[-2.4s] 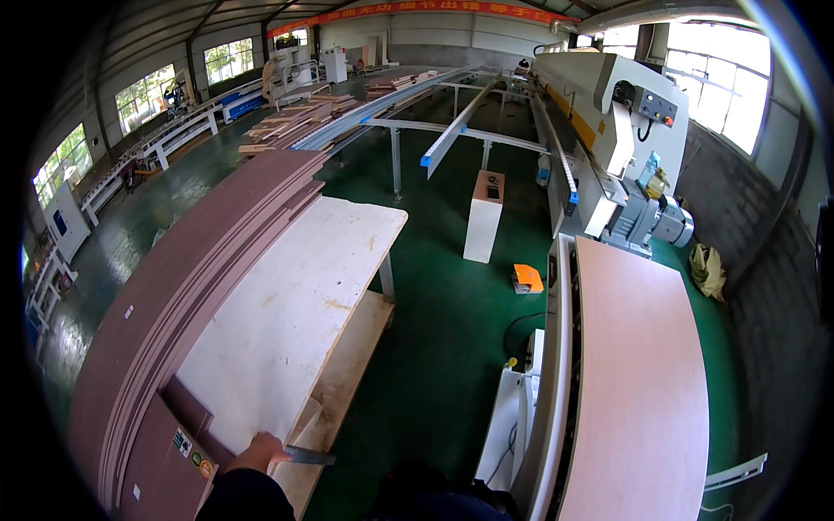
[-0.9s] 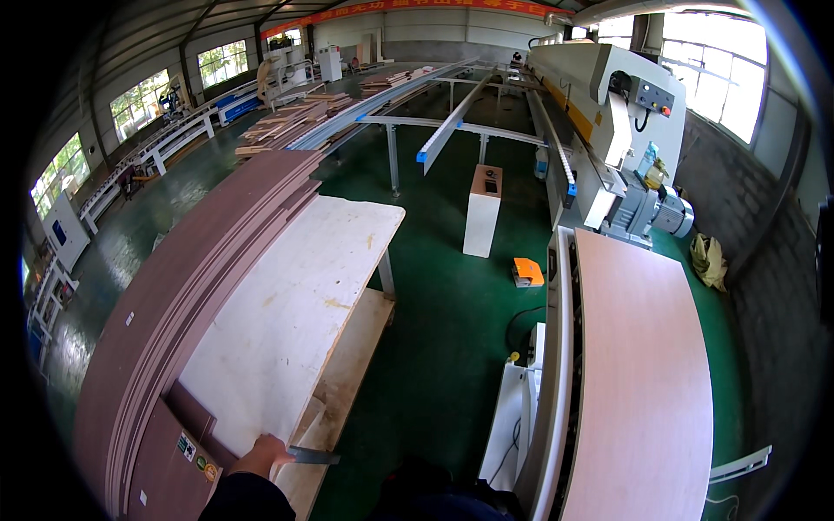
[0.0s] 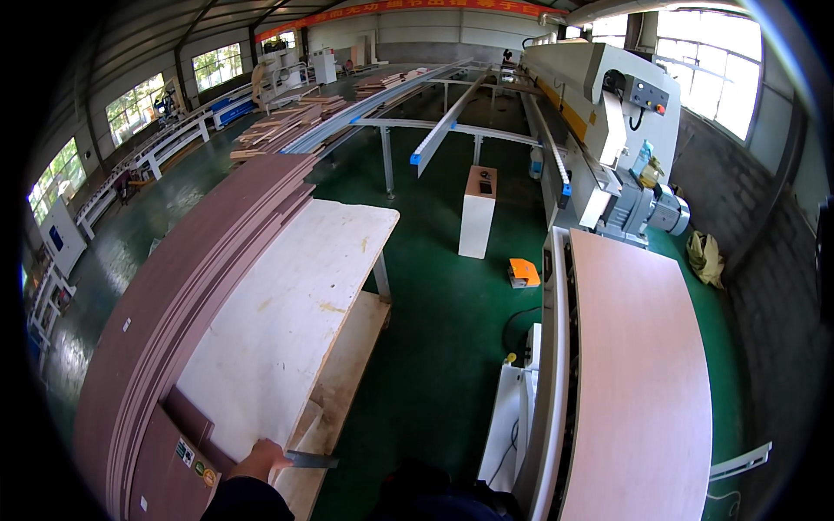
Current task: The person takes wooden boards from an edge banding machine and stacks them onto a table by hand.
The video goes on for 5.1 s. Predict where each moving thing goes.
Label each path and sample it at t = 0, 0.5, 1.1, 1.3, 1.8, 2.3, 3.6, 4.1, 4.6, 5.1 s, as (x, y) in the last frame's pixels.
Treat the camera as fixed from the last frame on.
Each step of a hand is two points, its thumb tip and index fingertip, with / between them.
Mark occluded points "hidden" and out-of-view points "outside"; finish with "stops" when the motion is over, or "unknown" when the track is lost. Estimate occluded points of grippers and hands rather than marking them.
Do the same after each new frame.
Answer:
left hand: (293, 466)/(275, 457) (291, 467)/(274, 458) (298, 464)/(282, 456) (296, 464)/(281, 456) (293, 465)/(275, 455) (291, 463)/(272, 451) (308, 460)/(273, 433) stops

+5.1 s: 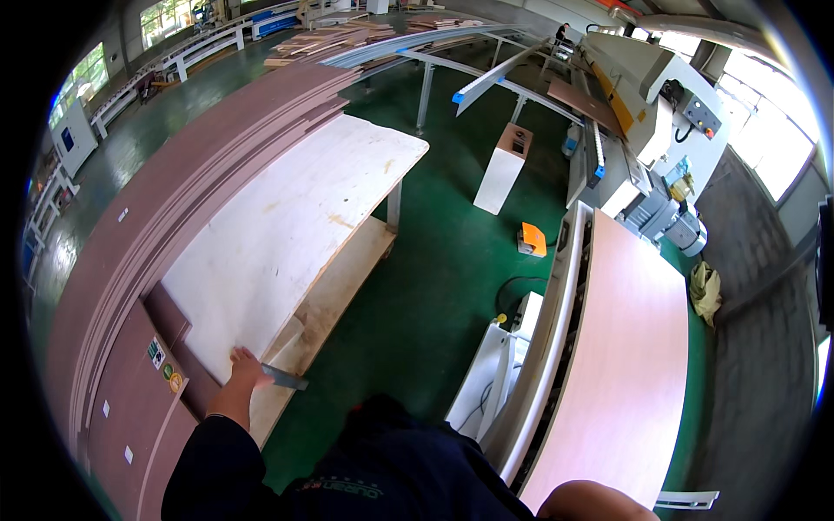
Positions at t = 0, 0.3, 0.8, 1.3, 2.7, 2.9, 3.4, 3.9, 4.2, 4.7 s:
square brown board with white label: (582, 104) (582, 104) (582, 104) (582, 104) (599, 144) (603, 143) (604, 146) (596, 154) (592, 163) (552, 168)
left hand: (273, 379)/(245, 347) (272, 377)/(246, 346) (277, 370)/(242, 351) (278, 385)/(241, 367) (455, 180)/(450, 191) (511, 153)/(500, 171) (529, 167)/(520, 185) (540, 185)/(545, 192) (536, 195)/(547, 196) (506, 192)/(511, 170)

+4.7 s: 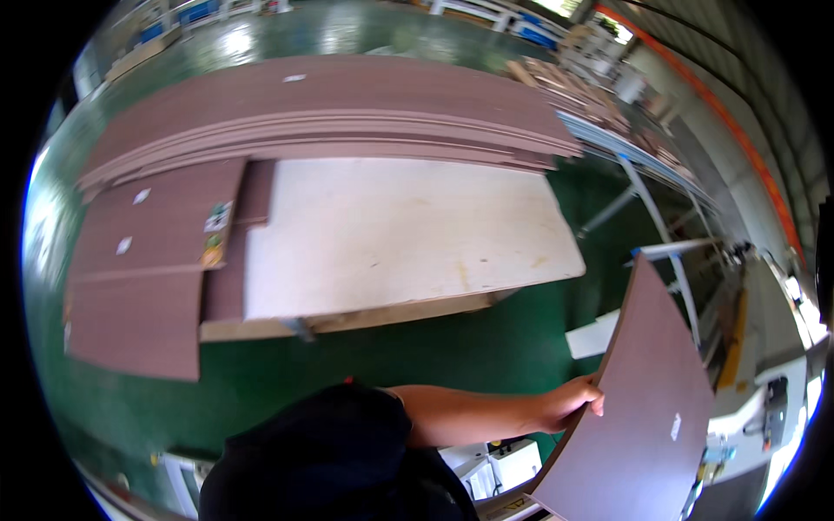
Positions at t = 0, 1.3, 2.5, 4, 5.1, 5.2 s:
square brown board with white label: (645, 417) (57, 318) (73, 277) hidden hidden hidden
long brown board with drilled holes: (743, 315) (743, 315) (743, 315) (743, 315) (643, 463) (636, 467)
left hand: (598, 413)/(620, 393) (84, 346)/(97, 322) (97, 318)/(93, 318) (359, 378)/(360, 372) (656, 408)/(651, 417) (643, 418)/(640, 422)
right hand: outside/(609, 517) (153, 419)/(161, 385) (163, 374)/(157, 368) (585, 458)/(581, 448) outside outside

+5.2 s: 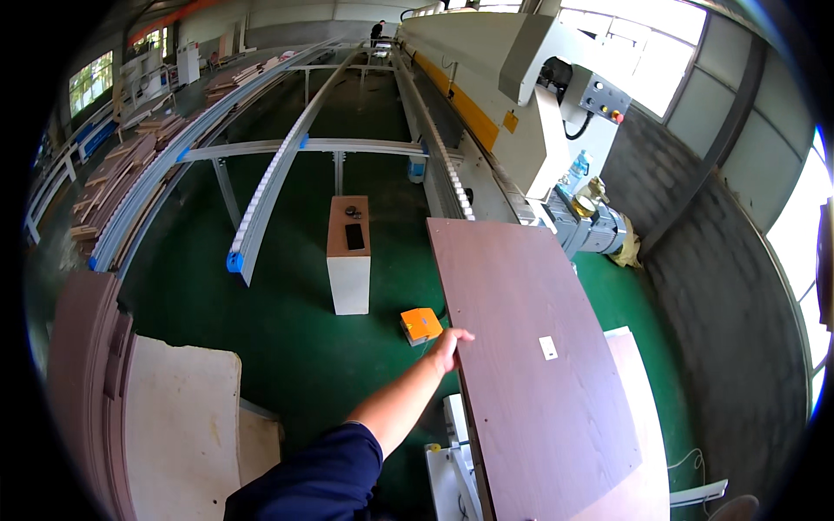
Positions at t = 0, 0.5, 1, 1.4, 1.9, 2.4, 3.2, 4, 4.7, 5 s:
long brown board with drilled holes: (534, 356) (548, 449) outside hidden hidden hidden hidden hidden hidden hidden
left hand: (469, 333)/(473, 335) (452, 424)/(455, 419) outside unknown

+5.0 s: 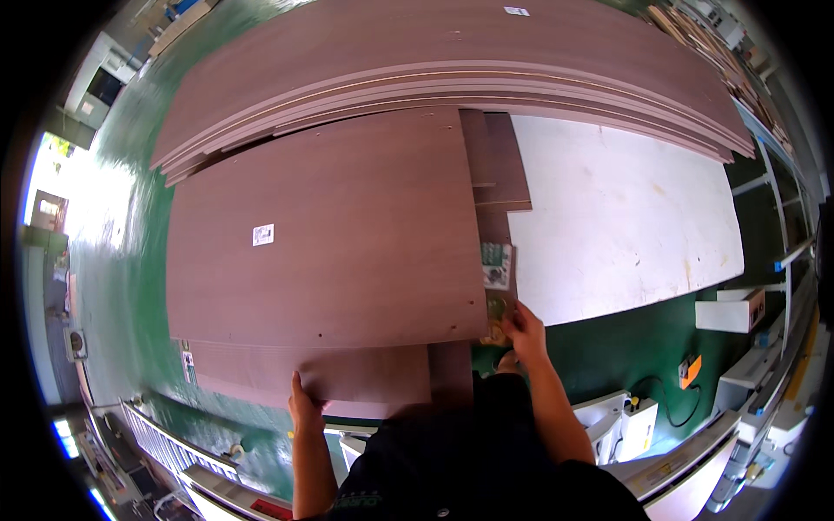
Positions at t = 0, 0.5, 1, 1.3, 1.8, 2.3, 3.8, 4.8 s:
square brown board with white label: (319, 371) (277, 387) (269, 391) (274, 385) (335, 395) hidden hidden hidden
brown board with green and yellow stickers: (496, 289) (507, 313) (491, 335) (479, 345) (449, 341) (395, 326) hidden hidden
left hand: (294, 373)/(309, 375) (309, 370)/(323, 375) (313, 365)/(324, 377) (317, 365)/(326, 378) (308, 372)/(314, 387) (352, 308)/(348, 300) (614, 307)/(614, 282) (633, 296)/(625, 284)
right hand: (504, 322)/(511, 300) (518, 332)/(519, 310) (498, 338)/(498, 313) (490, 344)/(492, 329) (469, 346)/(476, 316) (570, 358)/(574, 349) (663, 489)/(666, 491) (663, 484)/(665, 485)

